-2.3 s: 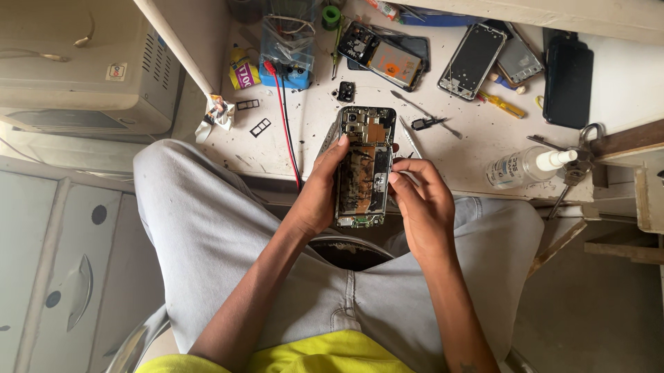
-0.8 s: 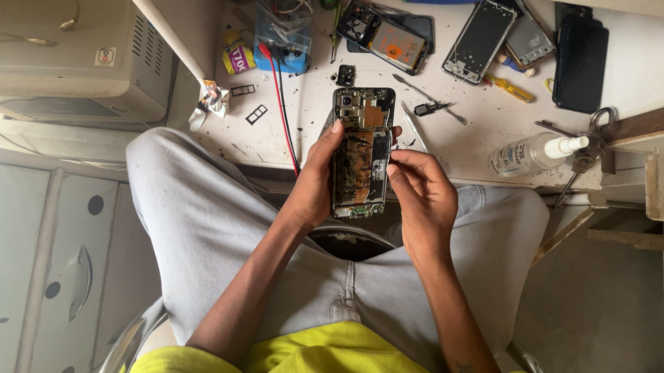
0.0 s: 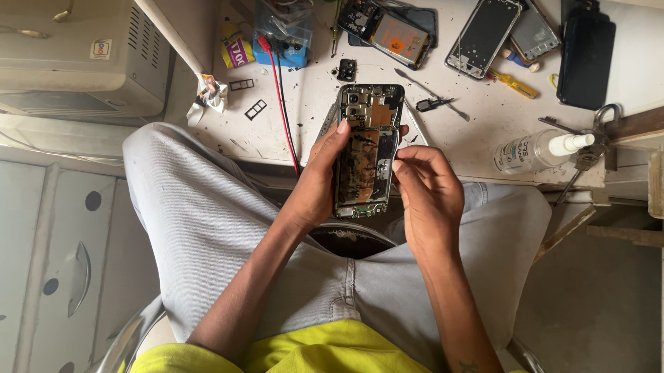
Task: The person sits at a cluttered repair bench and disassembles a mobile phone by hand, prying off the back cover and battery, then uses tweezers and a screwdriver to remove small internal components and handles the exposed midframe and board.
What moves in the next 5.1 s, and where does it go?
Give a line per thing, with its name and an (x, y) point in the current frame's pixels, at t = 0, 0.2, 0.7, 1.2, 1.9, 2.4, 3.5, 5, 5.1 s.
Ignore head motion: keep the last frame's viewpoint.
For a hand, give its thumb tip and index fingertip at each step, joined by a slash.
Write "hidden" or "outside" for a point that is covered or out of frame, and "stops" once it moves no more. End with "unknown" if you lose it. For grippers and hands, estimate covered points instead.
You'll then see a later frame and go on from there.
opened smartphone with exposed board: (367, 150) (368, 150) (376, 155) (378, 160) (374, 157) (375, 160) (379, 157) (354, 146) (354, 147)
left hand: (344, 121)/(381, 120) (344, 124)/(381, 122) (355, 132)/(386, 129) (363, 138)/(391, 136) (352, 131)/(383, 131) (355, 136)/(385, 136) (365, 132)/(390, 131) (337, 118)/(362, 124) (337, 118)/(362, 124)
right hand: (399, 165)/(401, 155) (398, 167)/(403, 157) (402, 166)/(408, 156) (410, 158)/(409, 161) (404, 160)/(406, 158) (406, 158)/(408, 165) (409, 152)/(409, 155) (384, 139)/(379, 134) (384, 139)/(380, 134)

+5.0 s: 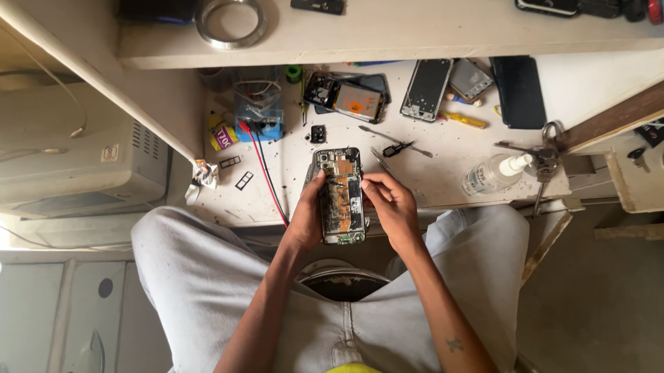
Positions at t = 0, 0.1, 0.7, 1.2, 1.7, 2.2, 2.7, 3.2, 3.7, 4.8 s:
left hand: (321, 174)/(344, 174) (321, 173)/(344, 175) (329, 173)/(350, 175) (327, 171)/(344, 171) (354, 185)/(336, 172) (356, 186)/(337, 173) (360, 188)/(332, 181) stops

